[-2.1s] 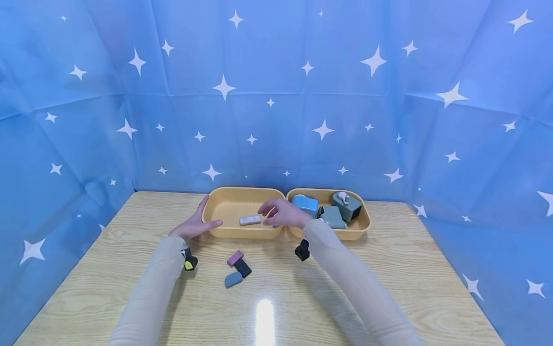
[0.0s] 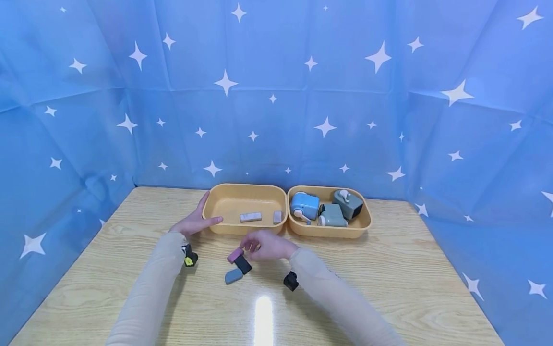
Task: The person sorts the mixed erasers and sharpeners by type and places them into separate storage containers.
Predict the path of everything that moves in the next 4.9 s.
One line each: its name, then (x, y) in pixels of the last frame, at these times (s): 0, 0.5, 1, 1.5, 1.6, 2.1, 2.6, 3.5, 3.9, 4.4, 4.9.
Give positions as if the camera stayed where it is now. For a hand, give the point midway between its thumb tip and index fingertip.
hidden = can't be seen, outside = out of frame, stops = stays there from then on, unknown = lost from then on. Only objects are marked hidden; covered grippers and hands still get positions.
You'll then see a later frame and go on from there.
black eraser: (243, 264) (242, 265) (242, 264) (242, 264) (243, 264) (244, 263) (245, 261) (250, 252) (252, 249) (255, 244) (256, 237)
right hand: (251, 254) (247, 263) (246, 266) (247, 266) (247, 265) (249, 264) (251, 263) (255, 253) (257, 250) (260, 245) (261, 239)

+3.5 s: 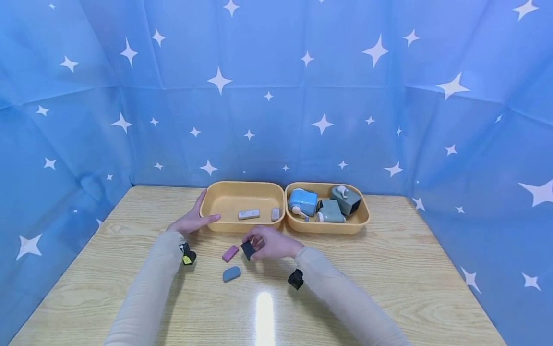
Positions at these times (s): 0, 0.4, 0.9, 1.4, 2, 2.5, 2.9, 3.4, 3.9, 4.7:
black eraser: (248, 250) (250, 247) (253, 241) (254, 235) (254, 224) (252, 217) (253, 212) (255, 203) (254, 199) (265, 205)
right hand: (253, 251) (255, 247) (258, 242) (259, 237) (259, 225) (257, 220) (259, 214) (260, 206) (259, 199) (257, 202)

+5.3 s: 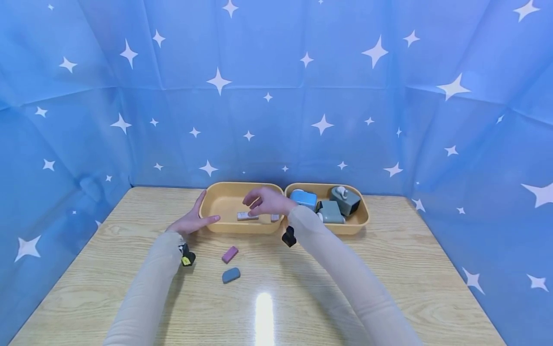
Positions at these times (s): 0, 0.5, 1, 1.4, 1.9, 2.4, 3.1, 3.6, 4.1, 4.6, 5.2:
right hand: (253, 210) (252, 215) (250, 222) (248, 229) (248, 238) (246, 249) (237, 264) (235, 269) (233, 276) stops

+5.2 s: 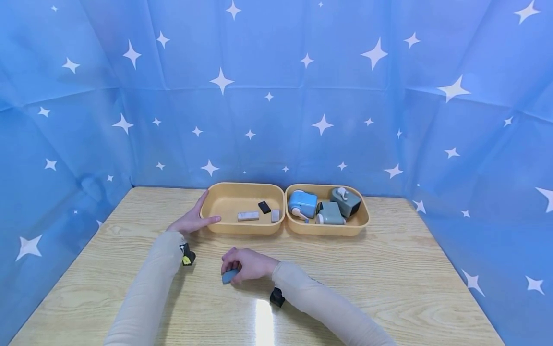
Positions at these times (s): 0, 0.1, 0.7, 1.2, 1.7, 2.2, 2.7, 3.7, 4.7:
blue-gray eraser: (229, 277) (229, 277) (230, 276) (233, 271) (239, 264) (241, 259) (244, 255) (248, 238) (256, 220)
right hand: (233, 280) (233, 280) (233, 279) (236, 273) (238, 265) (245, 261) (248, 256) (253, 238) (261, 219)

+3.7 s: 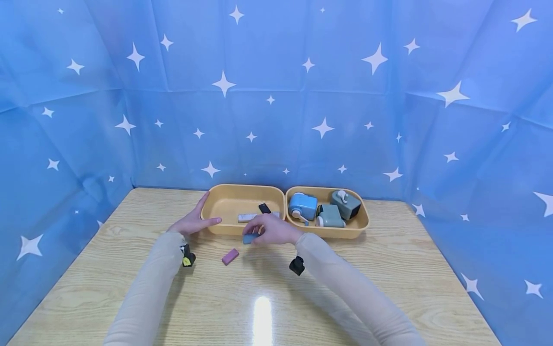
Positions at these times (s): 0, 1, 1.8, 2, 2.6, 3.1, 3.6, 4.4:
blue-gray eraser: (250, 238) (257, 220) (261, 207) (273, 219) stops
right hand: (254, 240) (262, 221) (266, 209) (268, 209) (264, 213) (259, 220) (253, 227) (245, 240)

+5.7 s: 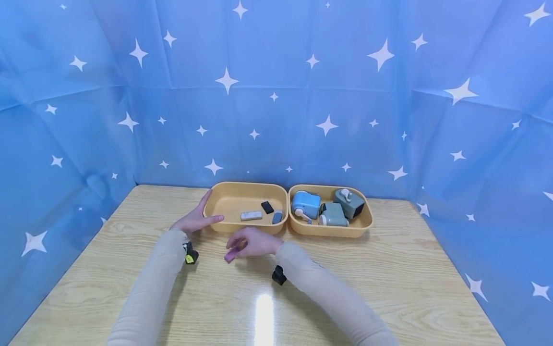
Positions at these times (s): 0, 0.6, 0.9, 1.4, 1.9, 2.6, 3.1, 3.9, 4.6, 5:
pink eraser: (232, 255) (232, 255) (233, 254) (232, 255) (233, 255) (236, 253) (239, 248) (239, 241) (242, 231) (244, 225)
right hand: (236, 254) (236, 258) (236, 261) (238, 258) (238, 258) (240, 255) (243, 249) (242, 242) (246, 232) (249, 227)

